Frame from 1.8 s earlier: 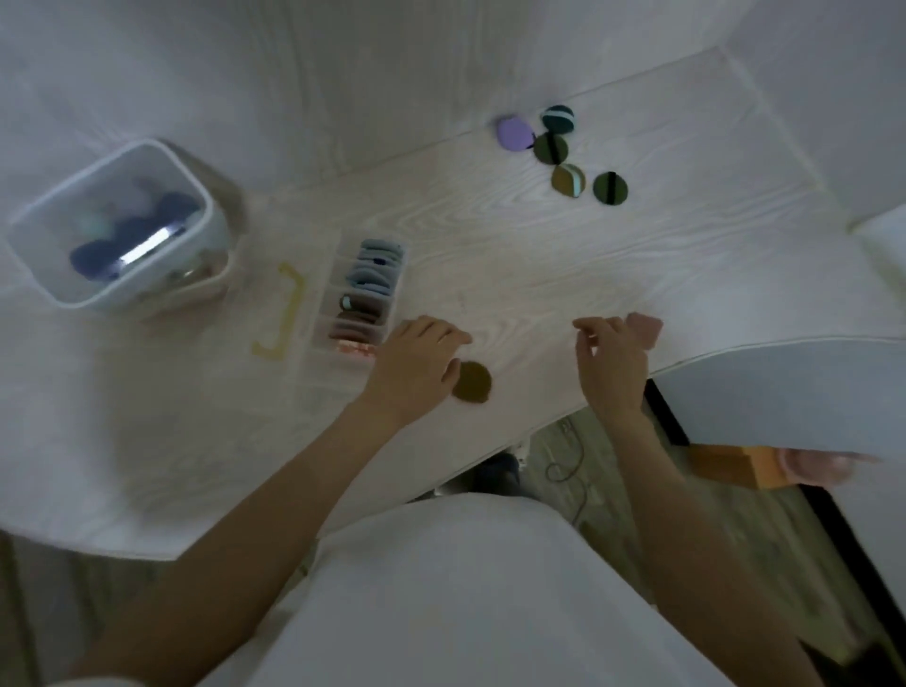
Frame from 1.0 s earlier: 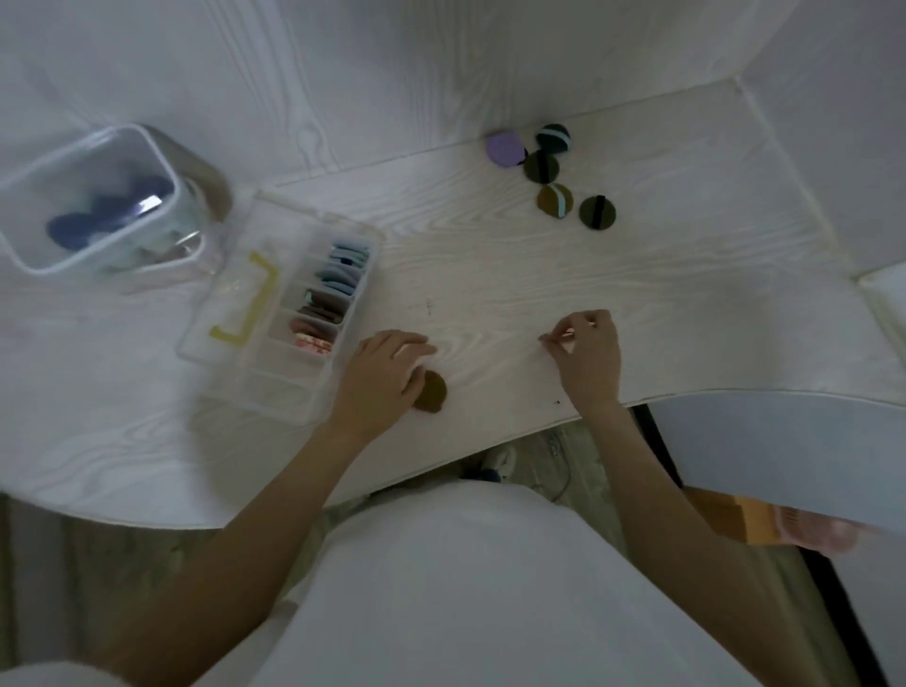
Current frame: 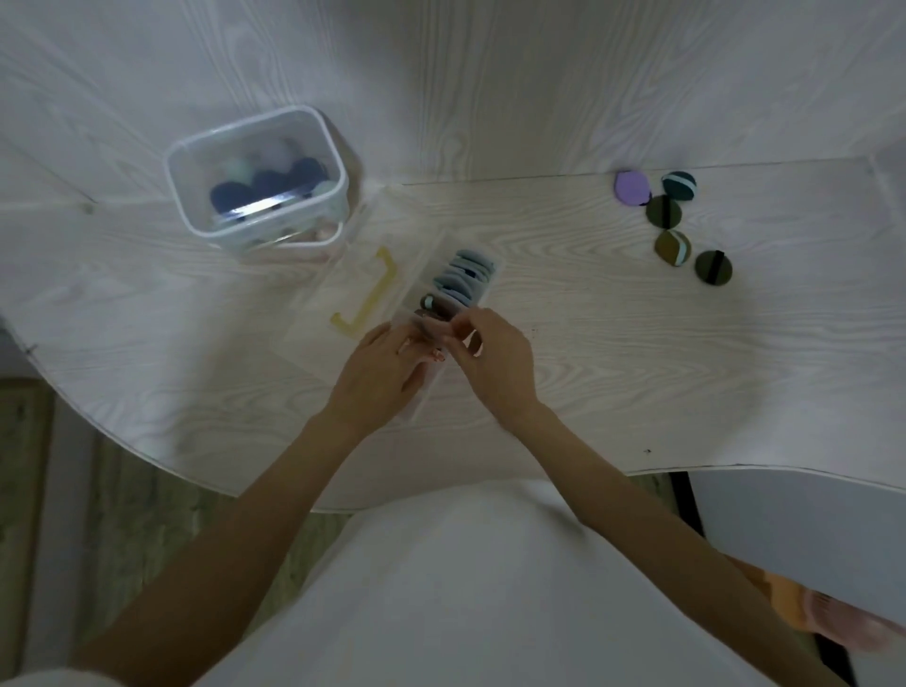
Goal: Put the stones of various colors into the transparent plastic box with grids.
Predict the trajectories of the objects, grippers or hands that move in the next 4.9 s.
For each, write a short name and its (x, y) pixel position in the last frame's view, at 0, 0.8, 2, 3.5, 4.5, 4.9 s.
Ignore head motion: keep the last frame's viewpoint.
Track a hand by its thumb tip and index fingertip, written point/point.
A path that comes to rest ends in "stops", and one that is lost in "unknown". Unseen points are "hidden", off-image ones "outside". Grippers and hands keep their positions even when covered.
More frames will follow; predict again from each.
dusty pink puff: (433, 327) hidden (489, 308) stops
mustard brown teardrop puff: (515, 416) (515, 416) (518, 413) (398, 379) (408, 380) (484, 352)
mustard puff with mint band: (672, 248) (672, 248) (672, 248) (472, 337) (483, 344) (486, 346)
clear grid box with yellow handle: (439, 323) (439, 323) (439, 323) (439, 323) (434, 327) (477, 298)
left hand: (422, 364)/(431, 354) (418, 358)/(424, 355) (516, 419)/(518, 383) (389, 377)/(397, 373) (392, 379)/(403, 365) (471, 357)/(473, 352)
right hand: (442, 329)/(453, 331) (428, 326)/(436, 334) (600, 400)/(588, 374) (483, 338)/(492, 330) (422, 363)/(423, 357) (604, 260)/(598, 248)

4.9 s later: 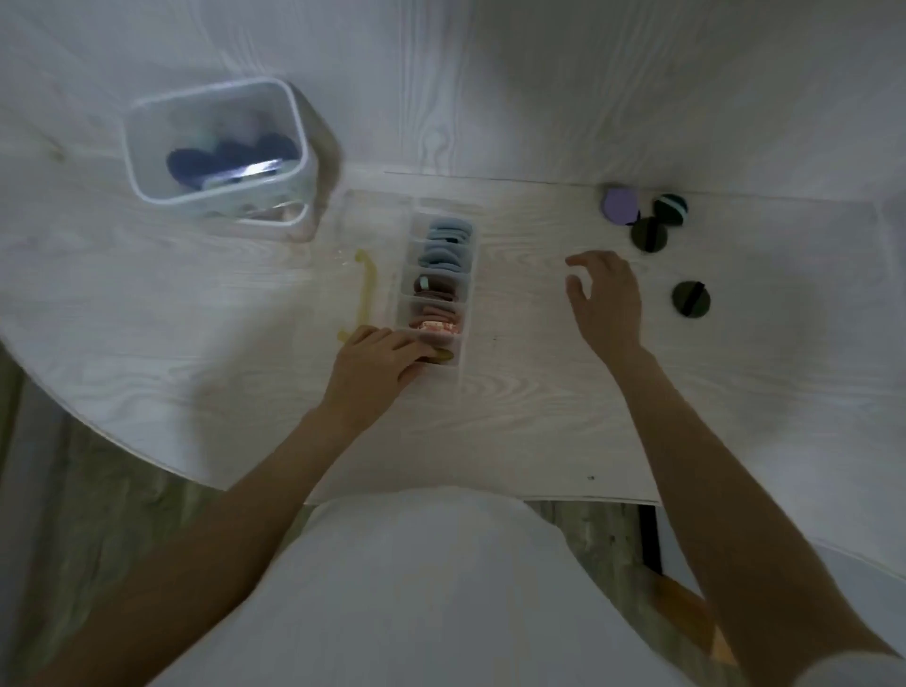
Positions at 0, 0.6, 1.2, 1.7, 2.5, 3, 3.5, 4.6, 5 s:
mustard brown teardrop puff: (436, 357) (471, 332) (468, 355) hidden hidden hidden (512, 316) stops
mustard puff with mint band: (439, 351) (477, 325) (472, 349) hidden hidden hidden (514, 308) stops
purple teardrop puff: (620, 204) (597, 223) (468, 321) (456, 345) hidden hidden (513, 296) stops
olive round puff with black band: (648, 235) (648, 235) (648, 235) (648, 235) (648, 235) (652, 232) (639, 274) (458, 400) (477, 390)
olive round puff with black band: (691, 299) (691, 299) (691, 299) (691, 299) (691, 299) (690, 297) (688, 337) (461, 385) (501, 360)
clear grid box with yellow handle: (439, 300) (464, 301) stops
left hand: (422, 360)/(426, 354) (474, 328)/(471, 327) (465, 360)/(470, 356) (458, 363)/(461, 363) (591, 321)/(603, 309) (662, 239)/(651, 203) (628, 273)/(627, 267) (439, 417)/(453, 401) (472, 406)/(483, 379)
right hand: (575, 277)/(571, 264) (600, 222)/(601, 216) (480, 317)/(477, 311) (473, 345)/(476, 355) (657, 335)/(660, 303) (683, 301)/(695, 265) (698, 336)/(693, 316) (478, 390)/(481, 383) (488, 386)/(488, 386)

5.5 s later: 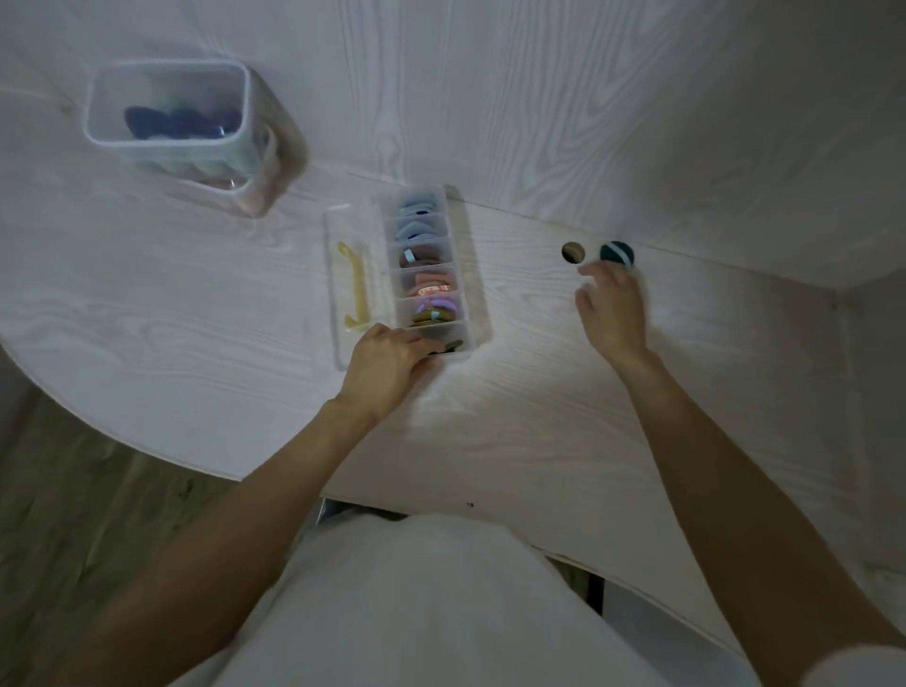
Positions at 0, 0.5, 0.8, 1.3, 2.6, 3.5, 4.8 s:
olive round puff with black band: (447, 348) (451, 343) (444, 348) (429, 367) (347, 386) hidden hidden
olive round puff with black band: (452, 343) (456, 336) (446, 341) hidden (356, 382) hidden hidden
dark teal puff with light band: (617, 255) (595, 272) (470, 312) (427, 351) (368, 379) hidden hidden
clear grid box with yellow handle: (428, 273) (428, 273) (428, 273) (428, 273) (431, 320) (414, 330) (510, 349)
left hand: (431, 361)/(437, 349) (432, 356)/(439, 335) (424, 363)/(440, 343) (410, 376)/(421, 365) (293, 287)/(274, 265) (385, 371)/(348, 302) (442, 330)/(433, 303)
right hand: (585, 289)/(584, 271) (598, 278)/(597, 260) (474, 318)/(468, 300) (446, 370)/(444, 359) (433, 357)/(439, 331) (429, 343)/(428, 297) (540, 373)/(605, 356)

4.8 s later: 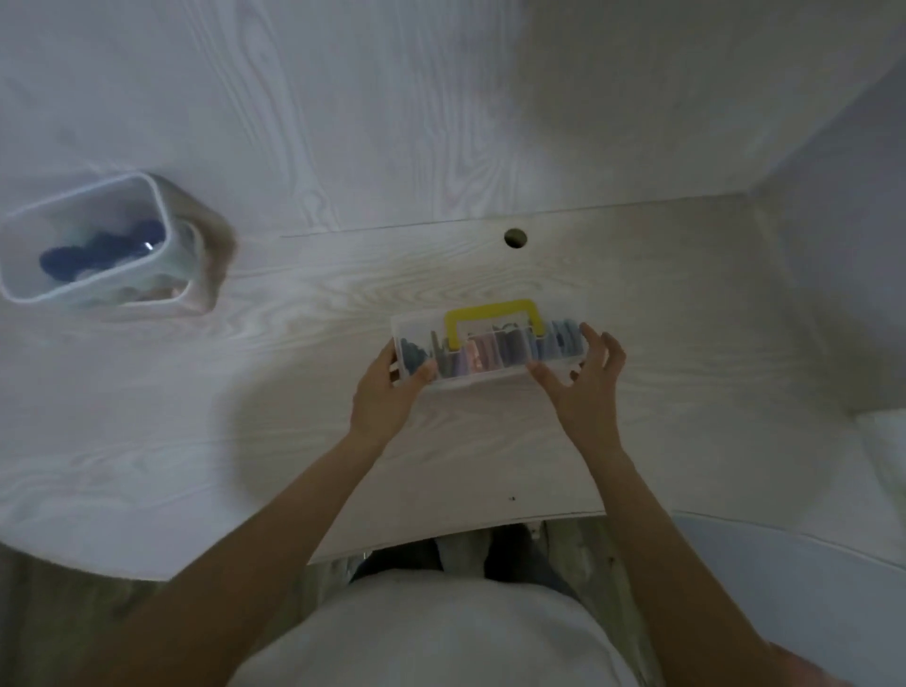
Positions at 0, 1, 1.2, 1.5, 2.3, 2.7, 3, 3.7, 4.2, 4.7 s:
clear grid box with yellow handle: (490, 344) (671, 205) (669, 205) (683, 210) stops
stacked clear tubs of sponges: (105, 252) (105, 252) (105, 252) (105, 252) (105, 252) (153, 257) (221, 255) (652, 232) (753, 162) (800, 138)
left hand: (431, 357)/(411, 334) (672, 218)/(636, 210) (675, 219)/(634, 209) (667, 204)/(674, 195) outside (16, 259)/(46, 260) (64, 260)/(100, 253) (632, 228)/(609, 206) (763, 155)/(707, 162) (809, 126)/(777, 147)
right hand: (531, 362)/(581, 325) (748, 248)/(774, 204) (739, 251)/(771, 204) (750, 233)/(737, 233) (157, 213)/(189, 206) (140, 248)/(158, 225) (228, 251)/(246, 228) (756, 253)/(748, 241) (896, 169)/(865, 164) (867, 177)/(869, 162)

